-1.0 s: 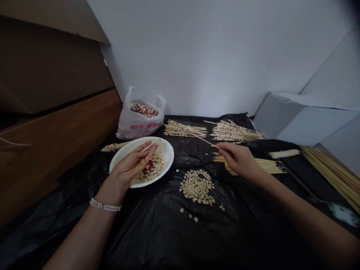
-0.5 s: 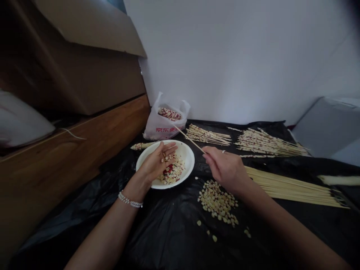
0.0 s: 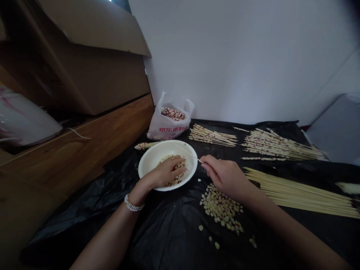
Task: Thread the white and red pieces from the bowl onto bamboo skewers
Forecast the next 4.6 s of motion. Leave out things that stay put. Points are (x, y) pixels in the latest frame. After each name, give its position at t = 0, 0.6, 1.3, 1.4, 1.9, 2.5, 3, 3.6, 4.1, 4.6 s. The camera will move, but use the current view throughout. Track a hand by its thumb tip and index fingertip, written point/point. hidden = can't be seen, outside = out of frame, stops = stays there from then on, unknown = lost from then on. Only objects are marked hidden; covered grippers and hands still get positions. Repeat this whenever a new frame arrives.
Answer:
bamboo skewer: (204, 164) (203, 168) (203, 170) (205, 170) (211, 164) (224, 191) (231, 221) (219, 223) (234, 181) (239, 184)
white bowl of corn kernels: (168, 165) (168, 165) (168, 165) (168, 165) (174, 170) (180, 174) (180, 174) (180, 174) (180, 174) (191, 175)
small handful of white and red kernels: hidden hidden (166, 158) (167, 157) (162, 157) (181, 160) (179, 163) (181, 163) (173, 160) (170, 159)
left hand: (186, 169)/(187, 161) (185, 175)/(182, 179) (172, 153)/(167, 152) (171, 153)/(167, 152) (170, 150)/(165, 149) (185, 156)/(180, 155) (181, 157)/(185, 154) (183, 160)/(185, 155) (180, 158)/(175, 158) (176, 153)/(173, 154)
right hand: (204, 165)/(199, 165) (202, 169)/(197, 170) (198, 165)/(197, 169) (194, 167)/(196, 168) (196, 166)/(199, 153) (210, 168)/(202, 177) (202, 179)/(197, 187) (198, 191)/(195, 200) (214, 162)/(213, 168) (213, 168)/(212, 166)

